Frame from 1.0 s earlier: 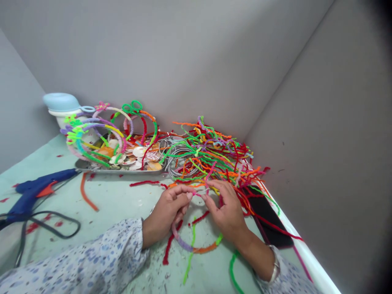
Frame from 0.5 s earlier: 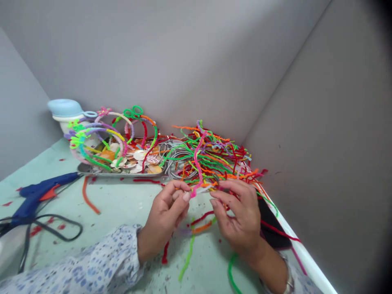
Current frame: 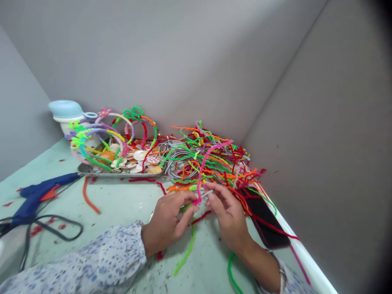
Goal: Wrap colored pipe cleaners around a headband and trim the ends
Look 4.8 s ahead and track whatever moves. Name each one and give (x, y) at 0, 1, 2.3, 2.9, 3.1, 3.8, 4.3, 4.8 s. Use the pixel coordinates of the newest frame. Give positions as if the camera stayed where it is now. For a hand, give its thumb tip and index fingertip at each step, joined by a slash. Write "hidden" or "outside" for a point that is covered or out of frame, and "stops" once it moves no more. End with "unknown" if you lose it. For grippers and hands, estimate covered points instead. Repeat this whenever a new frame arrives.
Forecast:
partly wrapped multicolor headband: (196, 202) (188, 195) (190, 204) (190, 205) (190, 205) (191, 202) stops
pink pipe cleaner: (205, 159) (235, 213) (201, 161) (191, 166) (189, 168) (190, 183) stops
left hand: (195, 209)/(198, 201) (195, 215)/(200, 219) (193, 210)/(196, 213) (193, 212)/(194, 216) (193, 212)/(195, 216) (194, 212)/(195, 216) (194, 211)/(198, 207) (195, 212)/(197, 213)
right hand: (211, 195)/(207, 186) (201, 207)/(200, 212) (199, 210)/(198, 206) (199, 208)/(195, 205) (199, 208)/(195, 205) (200, 208)/(197, 209) (203, 205)/(201, 200) (201, 207)/(198, 205)

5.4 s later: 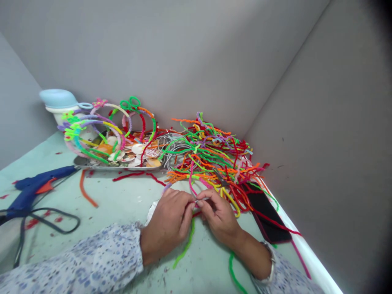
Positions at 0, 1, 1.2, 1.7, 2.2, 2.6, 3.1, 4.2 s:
partly wrapped multicolor headband: (190, 194) (189, 192) (188, 193) (187, 192) (189, 187) (189, 187) (189, 188) (188, 190)
pink pipe cleaner: (191, 181) (196, 189) (197, 193) (197, 195) (204, 186) (205, 186) (207, 188) (206, 193)
left hand: (193, 206)/(196, 210) (188, 202)/(193, 205) (189, 203)/(193, 205) (187, 203)/(192, 205) (186, 197)/(190, 198) (189, 200)/(192, 203) (191, 203)/(195, 210) (192, 201)/(196, 202)
right hand: (200, 203)/(197, 200) (196, 206)/(197, 204) (199, 205)/(198, 205) (201, 207)/(199, 205) (203, 204)/(199, 188) (206, 202)/(204, 190) (204, 204)/(195, 199) (204, 200)/(200, 199)

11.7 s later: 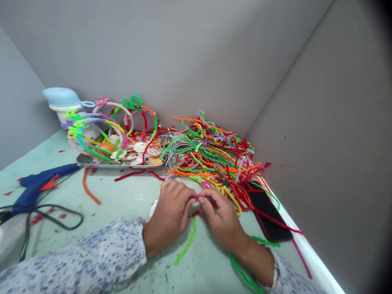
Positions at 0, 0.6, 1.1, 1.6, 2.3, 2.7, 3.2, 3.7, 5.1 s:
pink pipe cleaner: (198, 198) (198, 202) (198, 203) (199, 203) (199, 202) (199, 197) (199, 193) (204, 195) (202, 211)
right hand: (201, 199)/(197, 199) (199, 196)/(201, 206) (199, 194)/(200, 206) (199, 196)/(202, 208) (199, 195)/(203, 209) (201, 193)/(203, 210) (209, 189)/(203, 185) (217, 183)/(212, 173) (202, 199)/(198, 194)

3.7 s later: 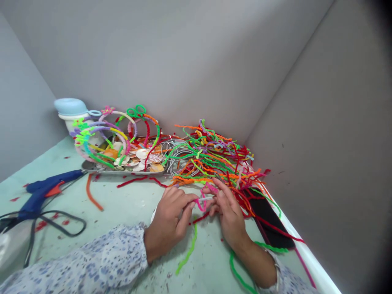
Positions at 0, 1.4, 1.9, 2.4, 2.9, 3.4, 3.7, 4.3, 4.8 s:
pink pipe cleaner: (205, 202) (202, 218) (211, 237) (220, 236) (236, 236) (238, 224) (237, 217) (231, 201) (231, 202)
left hand: (193, 205)/(200, 203) (192, 203)/(199, 203) (193, 202)/(196, 204) (193, 205)/(196, 207) (195, 207)/(198, 208) (194, 207)/(198, 208) (195, 207)/(198, 208) (196, 209)/(199, 210) (198, 211)/(198, 213)
right hand: (217, 190)/(213, 179) (203, 206)/(199, 201) (202, 204)/(198, 200) (203, 204)/(200, 201) (204, 202)/(201, 205) (202, 201)/(201, 207) (203, 199)/(202, 208) (203, 200)/(201, 208) (202, 203)/(201, 212)

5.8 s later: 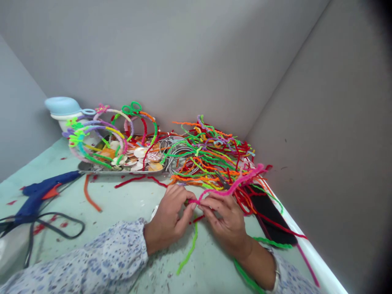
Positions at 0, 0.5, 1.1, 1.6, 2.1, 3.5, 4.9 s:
pink pipe cleaner: (230, 192) (225, 185) (219, 178) (210, 182) (208, 188) (205, 196) (202, 201)

